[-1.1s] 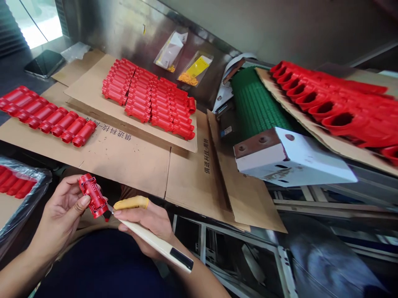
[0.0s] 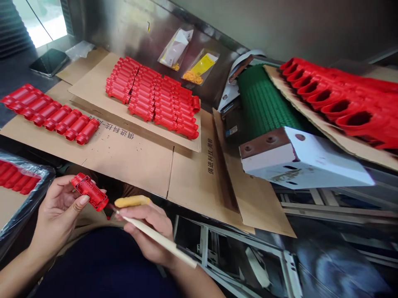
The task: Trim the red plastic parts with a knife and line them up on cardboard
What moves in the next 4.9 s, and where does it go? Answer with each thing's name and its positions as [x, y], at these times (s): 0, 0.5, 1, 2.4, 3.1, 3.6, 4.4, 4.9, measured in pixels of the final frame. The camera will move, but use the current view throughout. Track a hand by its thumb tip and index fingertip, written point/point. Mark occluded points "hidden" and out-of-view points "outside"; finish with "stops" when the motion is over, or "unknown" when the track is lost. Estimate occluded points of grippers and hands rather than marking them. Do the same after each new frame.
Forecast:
utility knife: [154, 236] [148, 252] [153, 261] [142, 246] [161, 216] [149, 245] [192, 213] [179, 205]
red plastic part: [90, 192] [91, 195] [96, 198] [98, 203] [103, 207] [100, 208] [101, 210] [93, 209]
left hand: [89, 193]/[82, 181] [90, 196]/[81, 187] [94, 196]/[88, 188] [100, 208]/[95, 201] [99, 205]/[93, 188] [99, 210]/[94, 196] [96, 209]/[94, 193] [90, 197]/[102, 186]
right hand: [122, 237]/[117, 223] [119, 223]/[112, 209] [116, 229]/[110, 215] [113, 219]/[108, 209] [132, 209]/[126, 201] [115, 220]/[109, 210] [178, 219]/[159, 214] unknown

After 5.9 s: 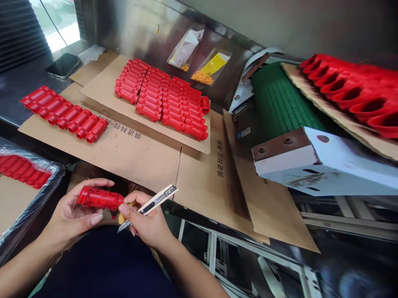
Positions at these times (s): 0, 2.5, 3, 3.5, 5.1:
red plastic part: [126, 96] [126, 96] [126, 96] [114, 122] hidden
left hand: [107, 209]/[107, 184] [300, 91]/[290, 94] [117, 75]/[117, 80] [123, 122]/[118, 122] unknown
right hand: [114, 203]/[119, 208] outside unknown

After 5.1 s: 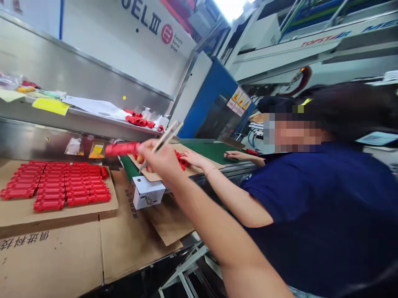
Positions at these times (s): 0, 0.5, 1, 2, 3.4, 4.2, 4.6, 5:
utility knife: [162, 144] [153, 114] [153, 228] [80, 291] outside outside stops
red plastic part: [124, 149] [127, 121] hidden hidden hidden hidden hidden hidden
red plastic part: [17, 194] [17, 194] [15, 193] outside outside outside outside outside
right hand: [135, 148]/[139, 154] [128, 122]/[129, 128] [112, 240]/[111, 251] outside outside outside outside outside

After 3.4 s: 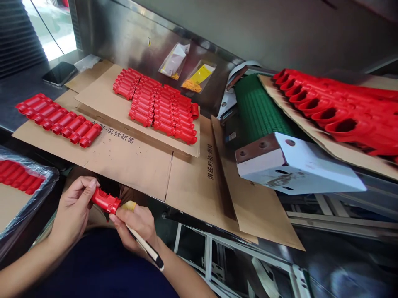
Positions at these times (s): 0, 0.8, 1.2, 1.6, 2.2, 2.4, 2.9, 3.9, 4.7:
utility knife: [142, 243] [147, 245] [148, 244] [149, 245] [144, 237] [141, 240] [140, 247] hidden [153, 240]
red plastic part: [106, 201] [98, 193] [98, 193] [99, 195] [102, 198] [102, 200] [102, 200] [100, 210] [95, 201]
left hand: [101, 184]/[98, 188] [97, 186]/[97, 175] [97, 187]/[98, 175] [98, 188]/[99, 176] [104, 199]/[98, 193] [107, 201]/[103, 197] [106, 202]/[102, 198] [99, 195]/[109, 186] [105, 201]/[100, 193]
right hand: [114, 214]/[111, 217] [115, 227]/[106, 216] [116, 226]/[107, 217] [114, 228]/[106, 218] [119, 215]/[113, 204] [115, 214]/[108, 204] [117, 214]/[109, 206] unknown

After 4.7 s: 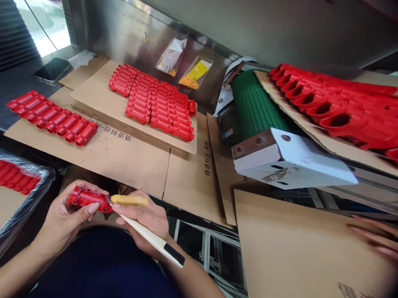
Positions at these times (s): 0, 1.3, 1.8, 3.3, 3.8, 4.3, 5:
utility knife: [150, 238] [135, 254] [145, 232] [130, 200] [146, 235] [159, 228] [132, 238]
red plastic part: [91, 199] [82, 198] [81, 197] [88, 198] [87, 194] [89, 196] [93, 204]
left hand: [102, 199]/[97, 191] [84, 194]/[80, 181] [83, 196]/[80, 176] [90, 200]/[84, 177] [85, 194]/[84, 173] [88, 191]/[91, 173] [97, 203]/[94, 189]
right hand: [117, 218]/[110, 207] [107, 222]/[97, 216] [112, 218]/[107, 209] [119, 199]/[114, 195] [116, 216]/[111, 206] [124, 212]/[120, 203] [104, 216]/[99, 203]

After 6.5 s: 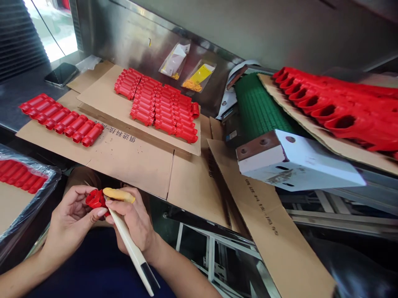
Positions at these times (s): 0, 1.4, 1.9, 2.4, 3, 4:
utility knife: [132, 250] [174, 213] [185, 207] [154, 193] [155, 215] hidden
red plastic part: [98, 202] [101, 133] [102, 136] [102, 136] [102, 136] hidden
red plastic part: [124, 92] [124, 92] [126, 88] [112, 199] [113, 202] hidden
left hand: [106, 204]/[97, 192] [112, 138]/[104, 132] [127, 86]/[127, 91] [113, 189]/[115, 199] [102, 196]/[98, 202] unknown
right hand: [111, 214]/[104, 204] [147, 195]/[144, 189] [158, 190]/[151, 191] [125, 193]/[130, 199] [125, 202]/[126, 209] unknown

